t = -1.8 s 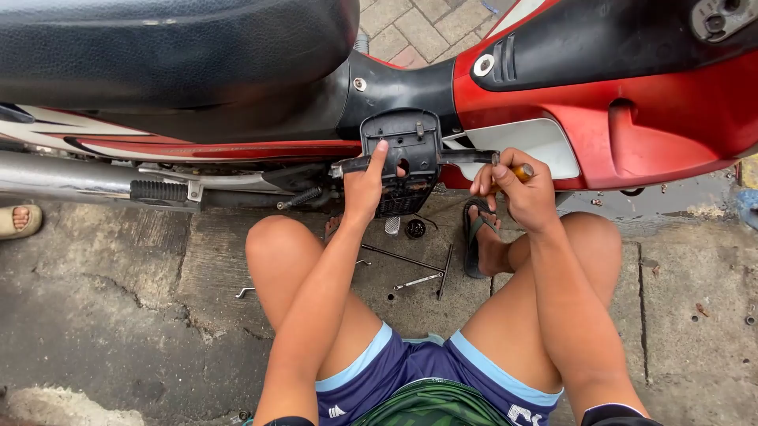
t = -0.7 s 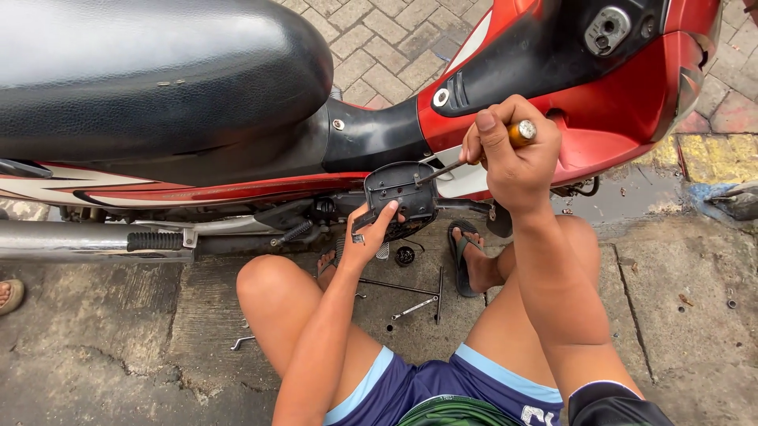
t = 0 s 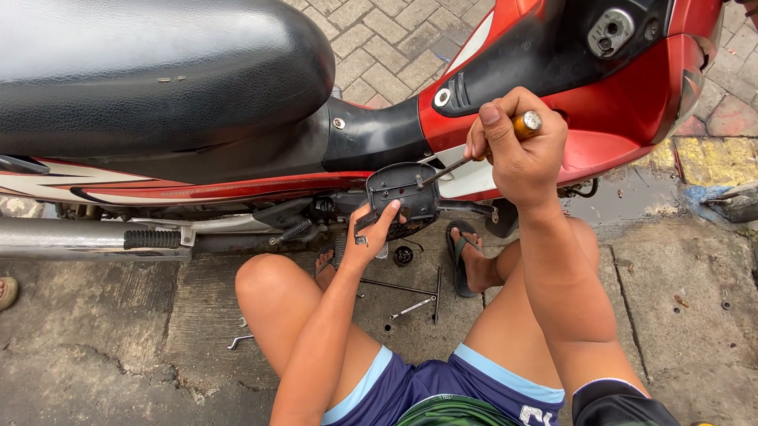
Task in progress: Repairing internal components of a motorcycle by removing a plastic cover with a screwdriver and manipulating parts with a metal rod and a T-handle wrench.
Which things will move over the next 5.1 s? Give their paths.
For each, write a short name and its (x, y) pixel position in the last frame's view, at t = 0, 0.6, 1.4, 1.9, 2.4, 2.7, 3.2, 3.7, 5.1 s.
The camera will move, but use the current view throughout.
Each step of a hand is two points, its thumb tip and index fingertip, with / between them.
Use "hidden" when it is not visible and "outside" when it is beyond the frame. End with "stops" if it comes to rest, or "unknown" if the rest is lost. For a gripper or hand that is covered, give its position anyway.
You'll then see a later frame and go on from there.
amber-handled screwdriver: (483, 150) (463, 119) (463, 131) (453, 128) (461, 121) (457, 116) (450, 113) (451, 108) (431, 99)
black plastic cover: (403, 196) (401, 195) (401, 195) (412, 195) (395, 192) (390, 190) (388, 190) stops
left hand: (394, 200)/(402, 216) (395, 202)/(403, 221) (395, 202)/(402, 221) (403, 204)/(411, 220) (386, 198)/(398, 210) (380, 193)/(395, 205) (376, 190)/(391, 204) (373, 187)/(386, 199) (373, 185)/(387, 197)
right hand: (486, 100)/(480, 136) (460, 64)/(476, 69) (468, 75)/(482, 39) (469, 81)/(471, 85) (513, 65)/(478, 74) (504, 49)/(467, 62) (500, 31)/(469, 39) (456, 44)/(467, 48) (454, 26)/(427, 38)

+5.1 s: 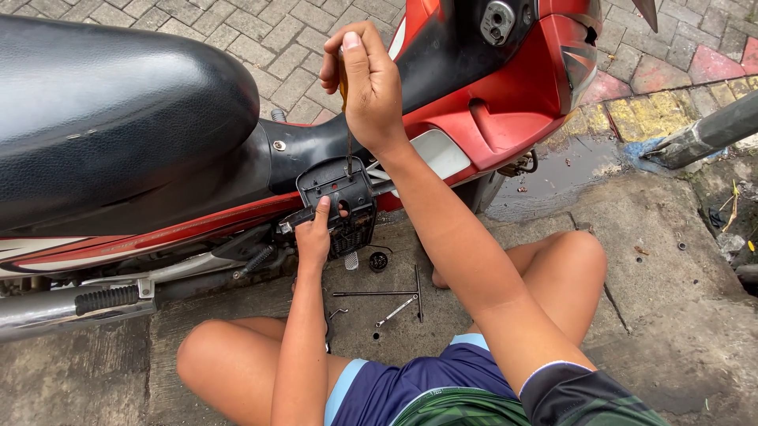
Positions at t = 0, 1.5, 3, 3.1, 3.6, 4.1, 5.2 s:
amber-handled screwdriver: (347, 109) (357, 134) (370, 140) (372, 139) (375, 136) (372, 138) (396, 158)
black plastic cover: (338, 199) (331, 210) (351, 206) (350, 206) (352, 209) (355, 210) (364, 217)
left hand: (325, 200)/(342, 208) (315, 216)/(337, 224) (340, 216)/(359, 226) (339, 216)/(357, 226) (341, 218)/(360, 230) (345, 221)/(362, 231) (354, 226)/(367, 235)
right hand: (350, 39)/(329, 53) (340, 78)/(363, 81) (378, 92)/(396, 90) (383, 92)/(396, 88) (404, 84)/(378, 87) (387, 94)/(386, 93) (425, 117)/(393, 113)

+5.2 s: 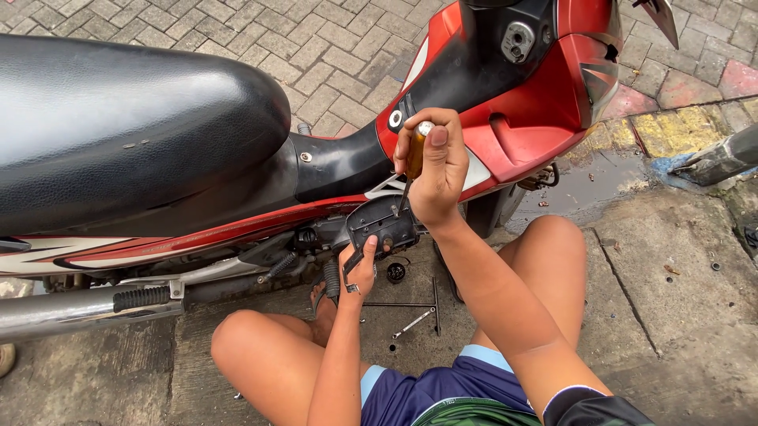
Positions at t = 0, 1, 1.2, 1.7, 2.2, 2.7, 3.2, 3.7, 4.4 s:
amber-handled screwdriver: (413, 168) (408, 166) (416, 160) (425, 165) (429, 176) (435, 176) (429, 164) (438, 163) (442, 166)
right hand: (442, 131)/(412, 127) (432, 127)/(400, 131) (446, 131)/(427, 115) (437, 141)/(431, 129) (451, 162)/(423, 143) (454, 149)/(442, 136) (454, 143)/(427, 133) (436, 142)/(425, 133) (440, 135)/(436, 109)

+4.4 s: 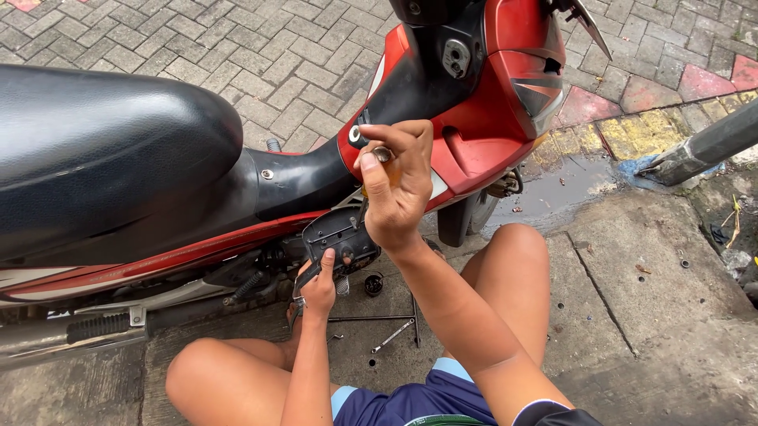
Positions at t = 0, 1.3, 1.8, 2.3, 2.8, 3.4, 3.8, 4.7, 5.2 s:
amber-handled screwdriver: (374, 183) (352, 178) (362, 178) (351, 179) (368, 175) (346, 178) (337, 174) (347, 158) (367, 203)
left hand: (331, 249)/(346, 257) (330, 245)/(339, 238) (329, 247)/(337, 240) (332, 245)/(342, 246) (324, 240)/(339, 245) (328, 247)/(346, 253) (327, 245)/(346, 253) (325, 243)/(345, 251) (327, 241)/(335, 234)
right hand: (370, 152)/(364, 127) (380, 149)/(373, 117) (399, 146)/(387, 108) (381, 147)/(360, 127) (403, 142)/(399, 128) (368, 135)/(357, 122) (353, 124)/(337, 101) (358, 115)/(360, 98) (331, 204)/(331, 192)

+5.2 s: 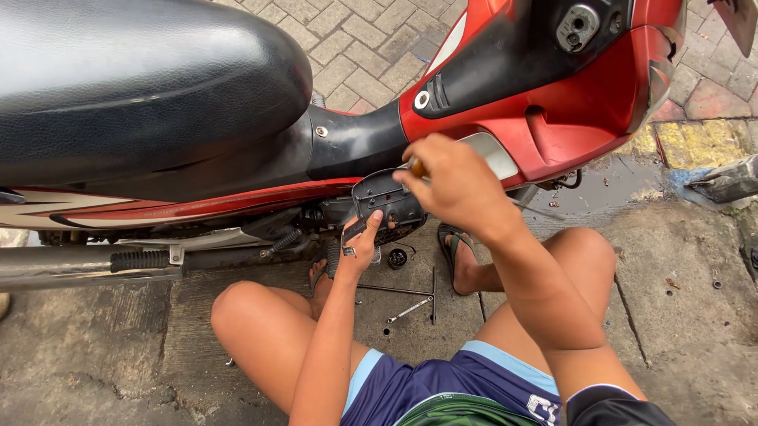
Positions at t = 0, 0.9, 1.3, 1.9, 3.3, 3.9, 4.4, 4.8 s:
amber-handled screwdriver: (444, 178) (450, 190) (451, 188) (451, 188) (469, 183) (458, 195) (452, 206) (455, 194)
left hand: (380, 210)/(387, 204) (386, 212)/(391, 200) (388, 212)/(392, 199) (392, 210)/(399, 202) (376, 215)/(385, 211) (414, 232)/(437, 242) (407, 185)/(425, 201) (411, 190)/(417, 199)
right hand: (406, 173)/(407, 161) (418, 190)/(425, 189) (421, 193)/(426, 189) (422, 191)/(426, 187) (440, 173)/(435, 168) (426, 198)/(428, 193) (426, 208)/(427, 207) (431, 187)/(426, 190)

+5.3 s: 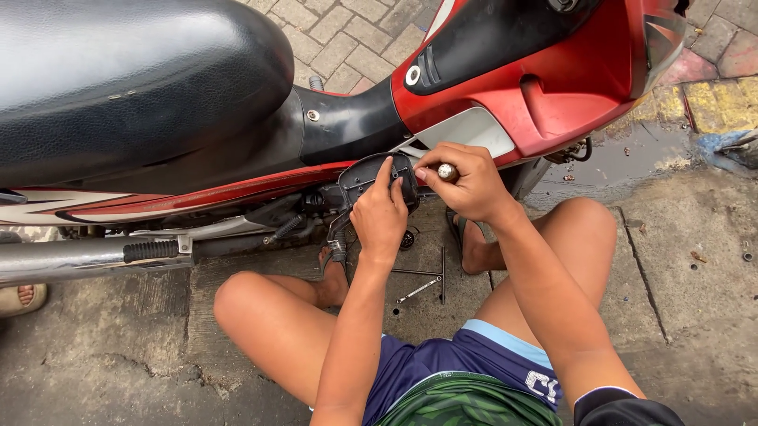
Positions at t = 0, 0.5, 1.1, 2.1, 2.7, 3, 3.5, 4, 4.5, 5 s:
amber-handled screwdriver: (448, 174) (445, 173) (447, 173) (449, 123) (420, 123) (415, 124) (415, 129) (409, 133) (407, 130) (392, 123)
left hand: (398, 182)/(389, 162) (403, 177)/(382, 166) (391, 177)/(384, 172) (387, 183)/(382, 178) (389, 184)/(384, 182) stops
right hand: (419, 166)/(416, 172) (417, 165)/(415, 170) (419, 167)/(416, 170) (449, 70)/(450, 80) (420, 58)/(423, 74) (412, 61)/(416, 79) (411, 81)/(407, 90) (396, 91)/(393, 99) (393, 90)/(391, 96) (386, 78)/(401, 67)

